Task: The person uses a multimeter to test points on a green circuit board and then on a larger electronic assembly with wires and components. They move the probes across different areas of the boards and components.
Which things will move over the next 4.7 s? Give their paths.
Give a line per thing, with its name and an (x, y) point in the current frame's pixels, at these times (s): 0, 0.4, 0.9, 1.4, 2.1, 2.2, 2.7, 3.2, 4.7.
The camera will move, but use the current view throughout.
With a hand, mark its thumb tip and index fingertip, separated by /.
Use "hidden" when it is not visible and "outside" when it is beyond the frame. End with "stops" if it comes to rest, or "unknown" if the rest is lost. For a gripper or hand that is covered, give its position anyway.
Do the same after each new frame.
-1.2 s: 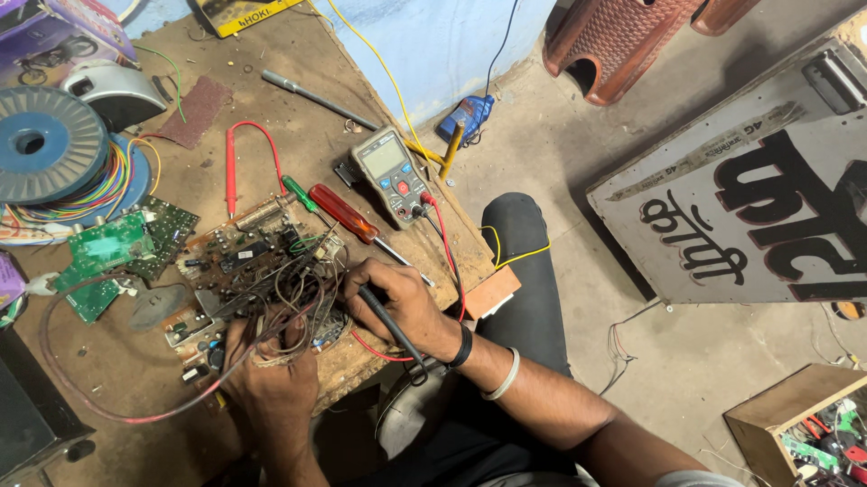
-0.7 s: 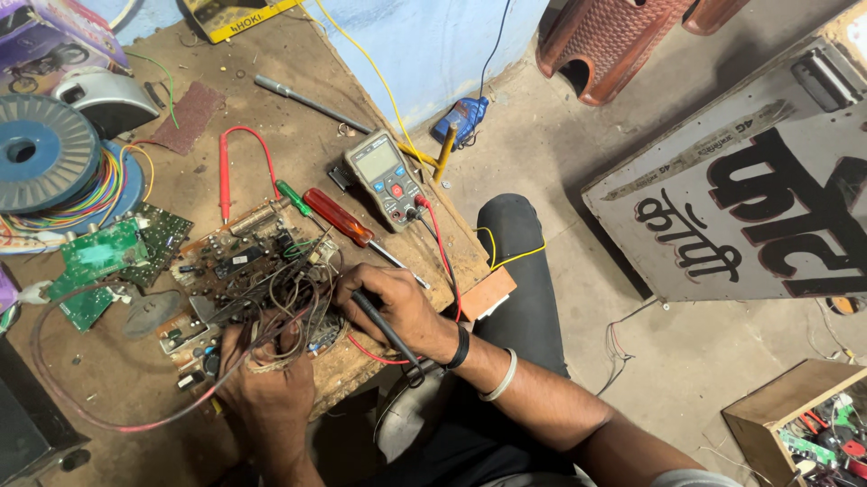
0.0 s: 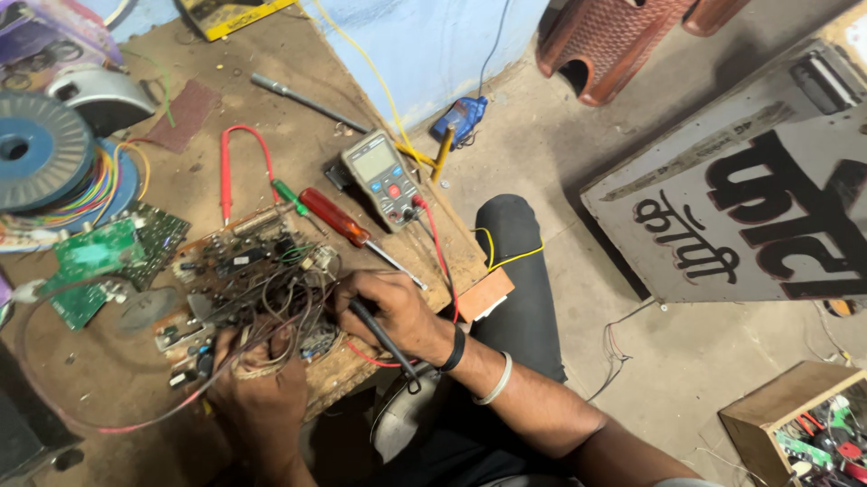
black multimeter probe: (377, 331) (401, 311) (414, 312) (414, 306) (376, 353) (375, 351) (348, 378) (387, 366) (392, 358)
left hand: (287, 326)/(283, 330) (298, 321)/(284, 311) (308, 312)/(285, 304) (300, 302)/(282, 300) (301, 302)/(289, 299) (301, 305)/(288, 301) (300, 306)/(284, 301) (299, 307)/(279, 303) (309, 309)/(286, 307)
right hand: (338, 308)/(348, 306) (371, 302)/(362, 290) (371, 302)/(376, 291) (359, 297)/(369, 292) (339, 315)/(350, 303) (337, 317)/(347, 304) (327, 359)/(327, 319) (353, 353)/(346, 319) (361, 336)/(363, 320)

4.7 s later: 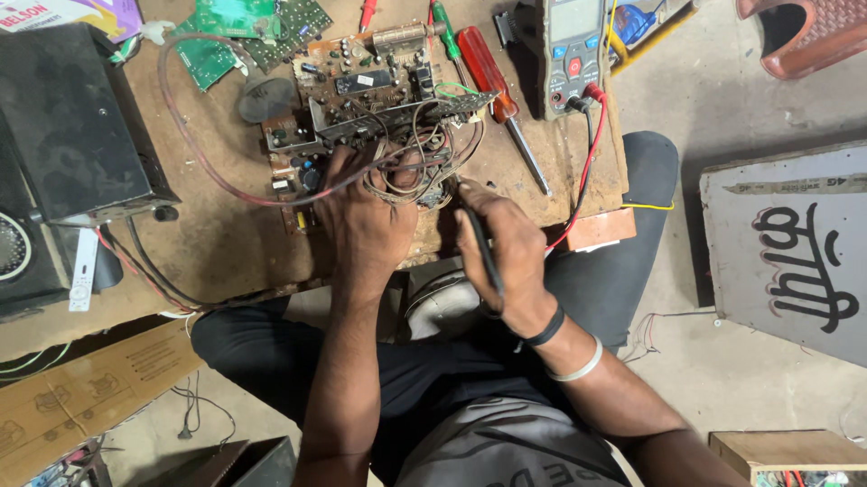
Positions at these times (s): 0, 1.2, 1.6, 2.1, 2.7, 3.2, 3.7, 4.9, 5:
black multimeter probe: (484, 248) (465, 245) (527, 201) hidden hidden (441, 255) (437, 248) (407, 230) (409, 232)
left hand: (416, 163)/(391, 152) (411, 153)/(386, 144) (407, 163)/(381, 153) (451, 157)/(427, 140) (439, 163)/(418, 146) (378, 174)/(358, 160) (391, 161)/(366, 152) (382, 160)/(368, 158) (384, 162)/(370, 161)
right hand: (461, 212)/(470, 196) (449, 213)/(452, 192) (486, 191)/(479, 173) (421, 209)/(421, 189) (412, 212)/(415, 196) (422, 216)/(422, 203) (420, 205)/(424, 188) (369, 287)/(387, 211) (369, 289)/(387, 215)

